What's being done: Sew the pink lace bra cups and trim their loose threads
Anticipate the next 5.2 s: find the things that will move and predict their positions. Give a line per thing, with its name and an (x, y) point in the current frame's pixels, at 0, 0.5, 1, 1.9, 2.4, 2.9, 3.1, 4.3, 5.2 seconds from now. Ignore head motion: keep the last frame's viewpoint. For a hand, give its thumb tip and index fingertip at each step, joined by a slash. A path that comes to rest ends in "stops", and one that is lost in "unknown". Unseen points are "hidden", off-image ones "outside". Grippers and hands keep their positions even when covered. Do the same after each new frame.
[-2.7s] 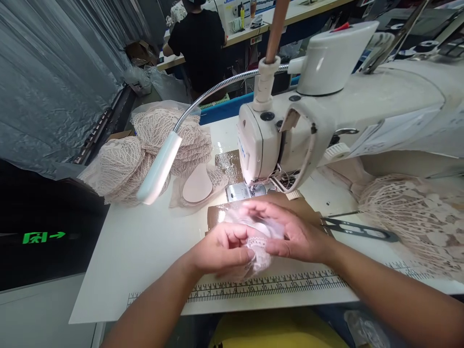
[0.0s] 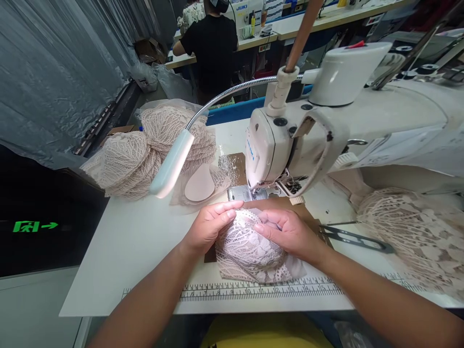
pink lace bra cup: (252, 246) (251, 248) (252, 248) (236, 248) (253, 263) (254, 261) (254, 264) (256, 262) (253, 254)
left hand: (237, 212)/(241, 202) (237, 211)/(238, 201) (241, 232)/(243, 223) (234, 236)/(239, 216) (246, 245)/(246, 232) (242, 227)/(233, 234) (245, 227)/(239, 236) (247, 235)/(236, 239) (244, 231)/(241, 229)
right hand: (255, 225)/(259, 234) (258, 226)/(259, 234) (262, 228)/(261, 234) (251, 244)/(239, 234) (258, 235)/(252, 241) (252, 236)/(252, 239) (252, 231)/(251, 233) (254, 223)/(256, 233) (258, 215)/(268, 234)

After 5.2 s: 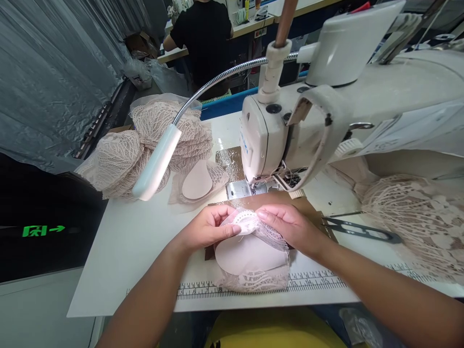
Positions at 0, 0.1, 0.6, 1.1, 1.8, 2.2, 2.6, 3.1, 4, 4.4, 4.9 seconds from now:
pink lace bra cup: (252, 251) (252, 251) (251, 253) (244, 249) (245, 262) (253, 265) (253, 266) (242, 254) (242, 261) (248, 273) (249, 270)
black thread snips: (362, 230) (362, 230) (362, 230) (362, 230) (362, 230) (362, 230) (362, 230) (362, 230) (362, 230) (362, 230) (336, 224)
left hand: (242, 228)/(240, 225) (243, 230)/(241, 226) (240, 232)/(236, 231) (232, 212)/(229, 220) (228, 209)/(229, 193) (247, 233)/(242, 233) (259, 229)/(246, 231) (244, 227)/(240, 237) (246, 230)/(247, 238) (254, 243)/(260, 250) (245, 229)/(248, 238)
right hand: (257, 211)/(268, 230) (257, 211)/(272, 229) (256, 219)/(255, 227) (257, 223)/(252, 225) (251, 222)/(255, 227) (254, 216)/(256, 220) (253, 227)/(251, 231) (255, 218)/(252, 223) (255, 218)/(255, 226) (251, 223)/(253, 225) (350, 221)/(337, 215)

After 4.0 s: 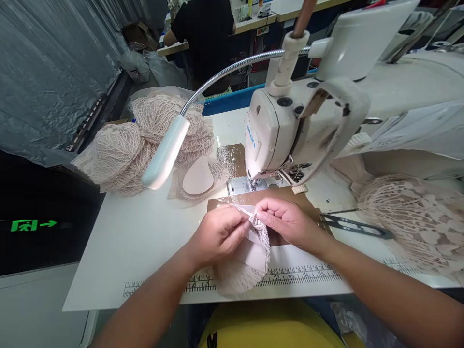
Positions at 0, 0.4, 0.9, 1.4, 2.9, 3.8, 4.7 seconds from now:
pink lace bra cup: (244, 254) (250, 265) stops
black thread snips: (357, 226) (357, 226) (334, 220) (344, 229) (264, 226) (256, 224) (251, 221)
left hand: (248, 224)/(249, 232) (257, 236)/(262, 243) (248, 223)/(250, 232) (247, 222)/(251, 230) (248, 222)/(255, 226) (248, 224)/(250, 235) (250, 224)/(253, 236)
right hand: (257, 213)/(257, 220) (254, 217)/(255, 219) (347, 218)/(335, 212) (358, 234)/(338, 218) (266, 226)/(254, 209) (268, 225)/(255, 210) (269, 226)/(252, 215)

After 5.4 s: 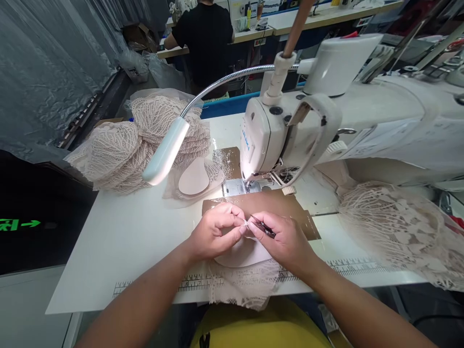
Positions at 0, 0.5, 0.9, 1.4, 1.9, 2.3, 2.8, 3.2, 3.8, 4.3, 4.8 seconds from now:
black thread snips: (264, 229) (261, 228) (257, 224) (250, 219) (253, 217) (262, 229) (265, 224) (250, 219) (249, 218) (267, 222) (264, 224)
left hand: (245, 229)/(250, 234) (247, 227)/(255, 232) (241, 218)/(248, 223) (241, 218)/(250, 224) (243, 221)/(251, 226) (246, 226)/(253, 232) (243, 223)/(252, 226) (239, 217)/(249, 220) (241, 220)/(252, 222) (245, 226)/(254, 230) (247, 227)/(255, 231)
right hand: (249, 225)/(254, 233) (254, 225)/(256, 229) (256, 225)/(250, 207) (257, 224)/(248, 209) (258, 224)/(252, 207) (252, 225)/(255, 232) (256, 226)/(254, 214) (256, 224)/(251, 208) (256, 224)/(251, 208) (254, 223)/(253, 207) (258, 223)/(260, 229)

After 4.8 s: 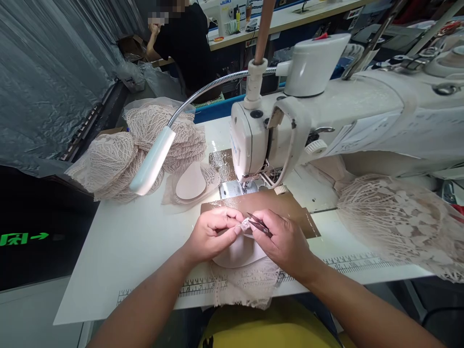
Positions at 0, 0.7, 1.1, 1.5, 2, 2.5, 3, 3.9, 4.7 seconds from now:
black thread snips: (260, 225) (251, 217) (246, 219) (247, 218) (265, 222) (265, 224) (266, 224) (268, 217) (264, 229)
left hand: (242, 229)/(250, 233) (237, 219)/(244, 222) (236, 219)/(245, 222) (238, 222)/(247, 223) (243, 229)/(251, 233) (241, 230)/(248, 235) (239, 231)/(242, 242) (238, 220)/(234, 223) (241, 225)/(230, 225)
right hand: (254, 224)/(257, 230) (256, 225)/(248, 206) (256, 224)/(245, 209) (256, 222)/(245, 208) (250, 222)/(250, 212) (256, 221)/(264, 232) (255, 221)/(257, 231) (255, 221)/(257, 224) (248, 225)/(252, 235)

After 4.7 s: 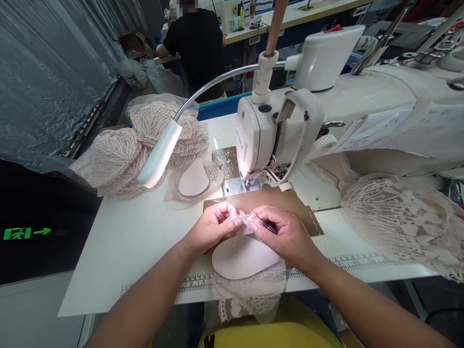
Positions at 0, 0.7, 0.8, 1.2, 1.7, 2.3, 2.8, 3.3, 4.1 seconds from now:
pink lace bra cup: (248, 265) (248, 265) (248, 264) (247, 262) (252, 272) (248, 264) (251, 259) (246, 254) (245, 253)
black thread snips: (268, 226) (268, 218) (272, 212) (267, 217) (262, 225) (270, 214) (270, 211) (257, 221) (251, 218)
left hand: (245, 221)/(233, 221) (245, 223)/(243, 215) (243, 221)/(241, 212) (241, 217)/(237, 207) (257, 232)/(246, 226) (245, 222)/(248, 231) (244, 227)/(254, 231) (240, 219)/(250, 220) (242, 218)/(252, 221)
right hand: (251, 221)/(255, 232) (253, 221)/(262, 229) (257, 216)/(260, 227) (250, 223)/(252, 225) (249, 226)/(248, 232) (255, 215)/(255, 223) (258, 214)/(255, 209) (257, 224)/(250, 210) (258, 222)/(252, 209)

